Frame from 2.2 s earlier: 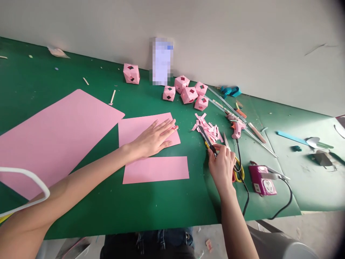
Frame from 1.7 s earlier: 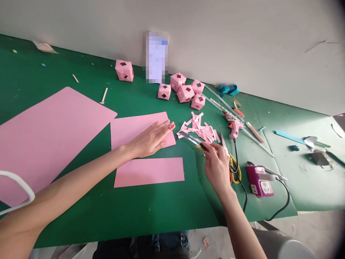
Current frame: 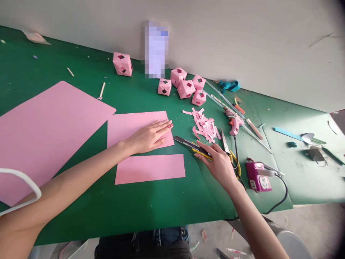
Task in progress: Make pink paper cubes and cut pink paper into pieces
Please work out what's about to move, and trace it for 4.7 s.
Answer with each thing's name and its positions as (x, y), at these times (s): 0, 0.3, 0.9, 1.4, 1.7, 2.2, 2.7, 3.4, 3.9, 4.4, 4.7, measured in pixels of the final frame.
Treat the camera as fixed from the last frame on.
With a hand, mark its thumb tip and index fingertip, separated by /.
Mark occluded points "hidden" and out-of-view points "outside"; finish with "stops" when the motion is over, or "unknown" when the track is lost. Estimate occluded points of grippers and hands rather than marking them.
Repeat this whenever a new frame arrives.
yellow utility knife: (196, 149) (194, 149) (194, 141) (193, 141) (194, 143) (195, 144) (195, 145) (195, 148) (193, 147) (191, 148) (191, 148)
left hand: (167, 139)/(172, 127) (169, 144)/(173, 128) (173, 145)/(181, 132) (173, 145)/(180, 132) (173, 145)/(180, 131) (173, 145)/(179, 131) (172, 141)/(179, 131) (171, 141)/(179, 131) (172, 141)/(180, 131) (172, 141)/(179, 131) (172, 139)/(180, 128)
right hand: (196, 153)/(197, 142) (193, 151)/(192, 140) (195, 142)/(184, 136) (186, 141)/(182, 137) (187, 143)/(183, 139) (187, 144)/(183, 140) (188, 145)/(184, 141) (190, 148)/(186, 143) (187, 146)/(184, 142) stops

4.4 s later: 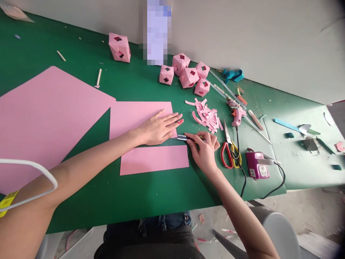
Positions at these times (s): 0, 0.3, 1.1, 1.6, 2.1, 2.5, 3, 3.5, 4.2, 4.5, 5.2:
yellow utility knife: (194, 139) (194, 139) (195, 126) (194, 128) (192, 128) (190, 129) (187, 131) (183, 132) (179, 134) (175, 133) (171, 135)
left hand: (175, 132)/(182, 122) (175, 130)/(183, 119) (166, 125)/(172, 114) stops
right hand: (190, 139)/(185, 134) (189, 139)/(186, 135) (189, 126)/(185, 122) (189, 128)/(186, 124) (186, 127)/(183, 123) (186, 129)/(183, 125) (184, 131)/(181, 127) (180, 132)/(176, 128) (176, 134)/(171, 129) (171, 133)/(167, 128) (168, 135)/(163, 131)

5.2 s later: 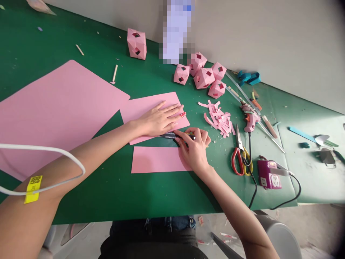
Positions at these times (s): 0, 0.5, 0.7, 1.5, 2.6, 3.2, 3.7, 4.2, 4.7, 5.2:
yellow utility knife: (182, 137) (183, 142) (195, 141) (199, 133) (190, 128) (186, 133) (184, 135) (181, 139) (175, 140) (171, 141)
folded pink paper sheet: (154, 117) (154, 117) (154, 117) (153, 116) (162, 112) stops
left hand: (176, 124)/(184, 114) (176, 122)/(185, 111) (176, 117)/(183, 105) (175, 108)/(181, 100) (167, 124)/(173, 114) stops
right hand: (179, 137)/(174, 132) (183, 142)/(179, 136) (193, 141)/(190, 135) (194, 134)/(193, 128) (186, 131)/(182, 125) (184, 134)/(178, 128) (182, 135)/(177, 129) (181, 138)/(175, 133) (176, 140)/(171, 134) (174, 142)/(169, 136)

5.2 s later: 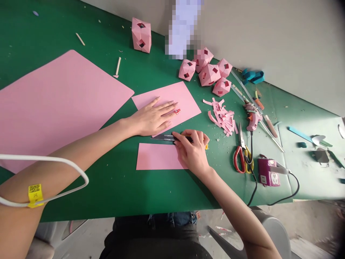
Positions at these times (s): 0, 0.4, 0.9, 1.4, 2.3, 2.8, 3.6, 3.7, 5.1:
yellow utility knife: (181, 139) (181, 145) (222, 137) (228, 144) stops
folded pink paper sheet: (167, 108) (167, 108) (167, 109) (167, 107) (176, 80) (161, 61) (161, 72) (161, 72) (180, 99)
pink paper strip: hidden hidden hidden hidden (170, 107) (169, 116) (185, 114) (186, 117) (198, 162)
left hand: (171, 122)/(179, 111) (171, 123)/(178, 108) (169, 117)/(177, 99) (170, 125)/(168, 93) (169, 95)/(160, 65) (146, 58)/(155, 61) (139, 69)/(153, 72) (140, 69)/(153, 72) (177, 113)/(172, 100)
right hand: (178, 139)/(173, 133) (182, 145)/(177, 139) (217, 137)/(218, 130) (193, 128)/(191, 120) (166, 122)/(170, 102) (163, 127)/(164, 115) (182, 123)/(190, 110) (183, 124)/(191, 111) (211, 164)/(229, 124)

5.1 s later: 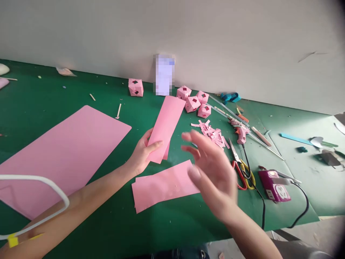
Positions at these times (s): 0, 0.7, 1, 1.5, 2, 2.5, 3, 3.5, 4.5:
folded pink paper sheet: (166, 128) (170, 151) (159, 168) (154, 175) (150, 178) (153, 182) (149, 180) stops
left hand: (165, 140)/(161, 129) (163, 135)/(169, 137) (162, 136)/(162, 137) (166, 144)/(167, 138) (169, 147)/(166, 138) stops
right hand: (189, 183)/(192, 149) (175, 132)/(177, 140) (160, 148)/(168, 155) (176, 134)/(170, 129) (173, 138)/(170, 137) (171, 140)/(169, 139) (172, 141)/(168, 137) (169, 145)/(167, 140) (167, 143)/(173, 153)

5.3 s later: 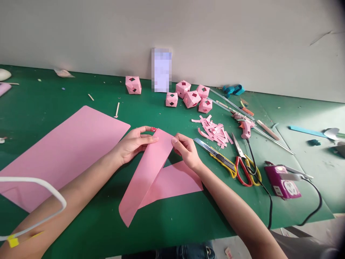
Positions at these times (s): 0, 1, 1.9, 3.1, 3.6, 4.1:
folded pink paper sheet: (147, 173) (143, 171) (138, 174) (154, 159) (153, 160) (155, 157)
left hand: (161, 141)/(156, 132) (157, 134)/(151, 124) (155, 128)/(147, 111) (161, 132)/(153, 126) (159, 134)/(150, 125) (160, 139)/(153, 128)
right hand: (172, 137)/(178, 149) (168, 139)/(175, 150) (164, 139)/(171, 151) (170, 134)/(173, 150) (169, 134)/(173, 150) (172, 132)/(175, 149)

